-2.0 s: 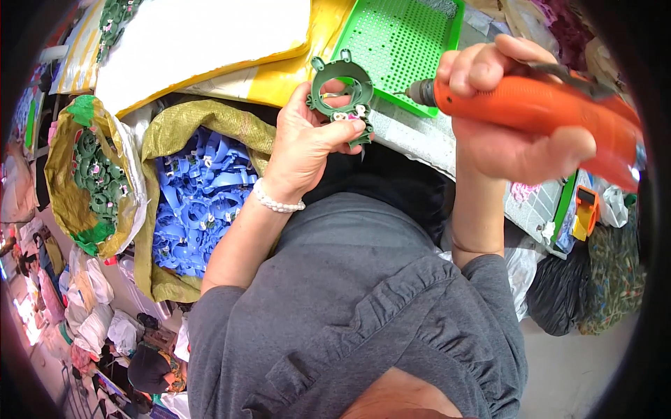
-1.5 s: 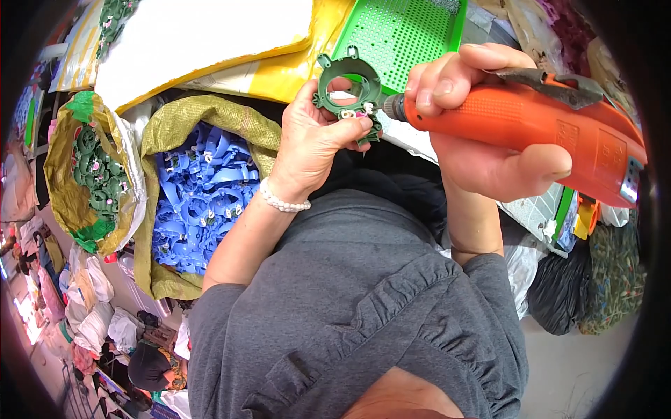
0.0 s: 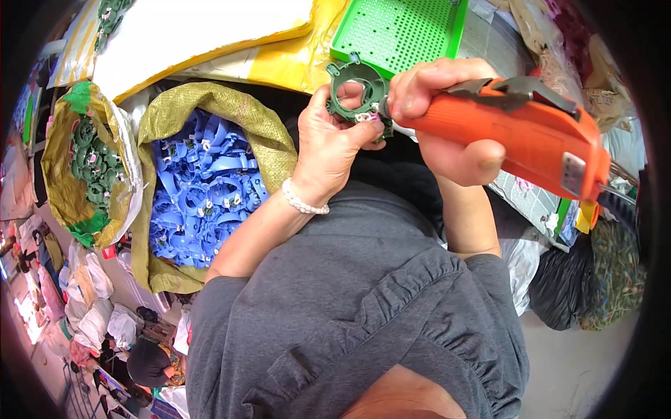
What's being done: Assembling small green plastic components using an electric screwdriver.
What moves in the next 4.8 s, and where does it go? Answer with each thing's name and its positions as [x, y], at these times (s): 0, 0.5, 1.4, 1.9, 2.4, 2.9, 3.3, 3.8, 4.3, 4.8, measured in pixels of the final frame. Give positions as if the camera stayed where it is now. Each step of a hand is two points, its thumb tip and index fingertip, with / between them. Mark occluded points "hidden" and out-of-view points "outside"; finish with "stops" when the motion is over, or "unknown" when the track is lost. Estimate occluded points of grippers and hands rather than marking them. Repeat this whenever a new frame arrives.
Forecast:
orange electric screwdriver: [501, 126] [532, 129] [539, 130] [540, 132] [543, 113] [497, 30] [493, 28] [496, 31] [541, 113] [512, 130]
green bear-shaped plastic shell: [360, 97] [373, 89] [338, 80] [334, 87] [337, 89] [334, 86] [341, 90] [353, 93] [366, 95] [374, 99]
left hand: [382, 121]/[360, 88] [392, 120]/[375, 79] [342, 95]/[349, 66] [314, 100]/[352, 62] [327, 101]/[352, 71] [348, 105]/[346, 71] [360, 105]/[349, 75] [371, 119]/[362, 78] [386, 123]/[367, 85] [390, 128]/[372, 87]
right hand: [519, 163]/[423, 59] [568, 213]/[479, 45] [577, 212]/[510, 62] [568, 193]/[495, 66] [563, 135]/[471, 42] [484, 9]/outside [485, 12]/outside [495, 16]/outside [609, 204]/[539, 33] [584, 220]/[488, 42]

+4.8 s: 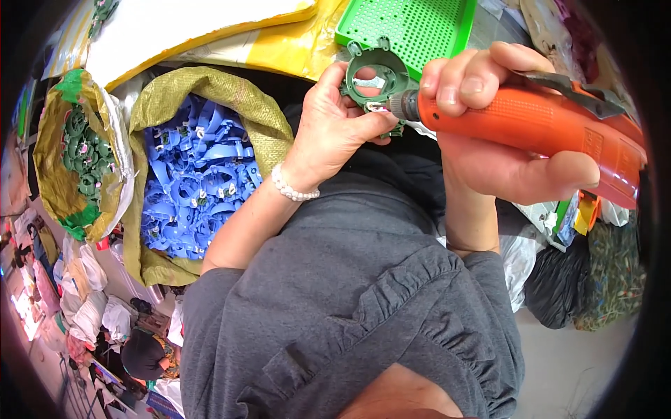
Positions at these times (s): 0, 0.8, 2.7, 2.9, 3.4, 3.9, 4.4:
orange electric screwdriver: [526, 124] [510, 144] [572, 54] hidden hidden hidden hidden
green bear-shaped plastic shell: [376, 86] [377, 89] [435, 37] [457, 50] [440, 59] [440, 62] [439, 66]
left hand: [393, 116]/[374, 74] [402, 118]/[374, 83] [437, 30]/[439, 2] [444, 48]/[443, 16] [413, 19]/[441, 38] [437, 31]/[443, 69] [441, 42]/[439, 68]
right hand: [592, 219]/[509, 32] [553, 233]/[478, 78] [560, 73]/[582, 74] [506, 68]/[491, 57] [472, 69]/[462, 78] [463, 66]/[447, 64] [463, 72]/[447, 81]

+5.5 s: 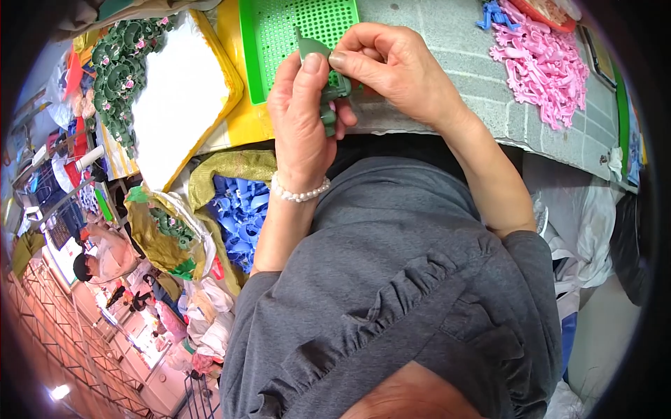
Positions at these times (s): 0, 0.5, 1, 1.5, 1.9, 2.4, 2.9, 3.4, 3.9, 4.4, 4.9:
green bear-shaped plastic shell: [325, 79] [329, 78] [331, 78] [326, 82] [327, 82] [328, 81] [343, 80] [343, 80] [343, 84] [346, 96] [340, 104]
left hand: [309, 56]/[329, 65] [312, 55]/[335, 54] [314, 56]/[333, 57] [300, 57]/[334, 70] [304, 59]/[342, 62] [306, 57]/[343, 70] [335, 62]/[345, 60] [338, 65]/[347, 64] [344, 74]/[348, 66] [343, 83]/[350, 71] [322, 82]/[350, 70]
right hand: [334, 60]/[339, 65] [350, 63]/[347, 59] [348, 57]/[345, 60] [348, 97]/[341, 66] [350, 99]/[344, 68] [350, 101]/[340, 68] [364, 103]/[355, 61] [376, 77]/[366, 73] [356, 96]/[356, 111] [365, 97]/[369, 115] [368, 100]/[377, 128]

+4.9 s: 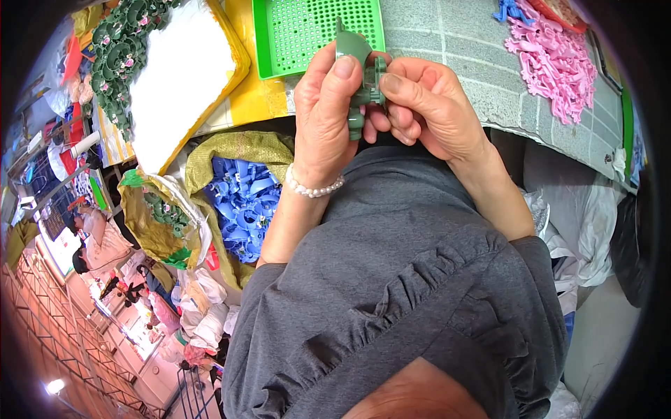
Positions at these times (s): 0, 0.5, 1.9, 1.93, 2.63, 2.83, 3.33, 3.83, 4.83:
green bear-shaped plastic shell: [360, 78] [360, 83] [357, 90] [356, 90] [352, 87] [349, 87] [340, 88] [326, 92] [343, 97]
left hand: [343, 51]/[368, 46] [354, 60]/[374, 60] [337, 68]/[374, 77] [338, 67]/[374, 79] [333, 69]/[363, 68] [331, 71]/[361, 66] [315, 70]/[353, 65] [281, 73]/[353, 62] [318, 75]/[353, 86]
right hand: [390, 74]/[396, 105] [382, 89]/[389, 110] [387, 87]/[392, 108] [387, 88]/[391, 109] [370, 93]/[378, 103] [370, 87]/[374, 106] [366, 82]/[367, 106] [362, 81]/[363, 103] [357, 97]/[363, 115]

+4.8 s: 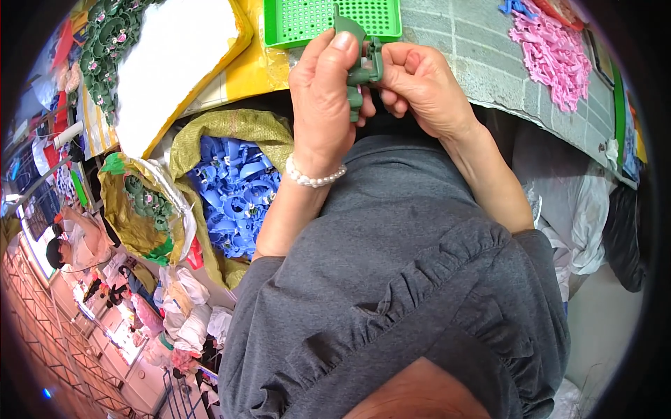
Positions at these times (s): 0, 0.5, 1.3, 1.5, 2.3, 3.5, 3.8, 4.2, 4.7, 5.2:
green bear-shaped plastic shell: [358, 63] [336, 46] [126, 170] [104, 214] hidden hidden hidden hidden hidden hidden
green bear-shaped plastic shell: hidden hidden hidden hidden hidden [113, 60] [136, 55] [166, 70] [254, 61] [260, 53]
left hand: [336, 35]/[368, 53] [344, 36]/[344, 26] [133, 152]/[115, 167] [106, 196]/[95, 222] [107, 138]/[100, 151] [117, 49]/[125, 49] [123, 57]/[129, 55] [159, 80]/[173, 53] [243, 55]/[262, 43] [249, 49]/[268, 42]
right hand: [373, 64]/[376, 84] [379, 72]/[367, 71] [362, 67]/[354, 69] [355, 65]/[349, 69] unknown

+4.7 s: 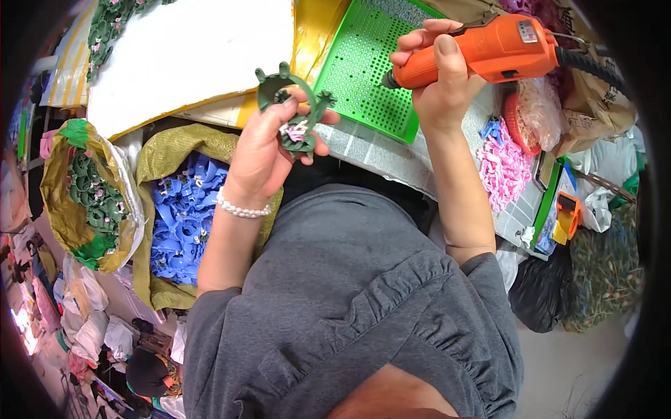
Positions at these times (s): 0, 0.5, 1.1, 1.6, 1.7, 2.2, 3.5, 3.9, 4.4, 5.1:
orange electric screwdriver: [477, 54] [457, 50] [452, 48] [454, 54] [453, 53] [452, 51] [480, 144] [468, 139] [469, 157] [502, 121]
green bear-shaped plastic shell: [292, 109] [304, 106] [310, 107] [311, 107] [311, 109] [312, 109] [335, 105] [337, 106] [339, 111] [301, 105]
left hand: [286, 98]/[306, 95] [301, 99]/[313, 98] [306, 112]/[313, 99] [310, 123]/[314, 100] [310, 123]/[314, 100] [311, 124]/[316, 101] [344, 132]/[330, 101] [348, 133]/[332, 106] [354, 139]/[337, 112] [328, 134]/[312, 91]
right hand: [441, 37]/[432, 23] [446, 46]/[419, 28] [435, 42]/[415, 31] [440, 46]/[417, 33] [439, 46]/[416, 32] [435, 39]/[415, 28] [558, 230]/[467, 84] [531, 187]/[438, 67] [520, 220]/[436, 93] [539, 87]/[506, 33]

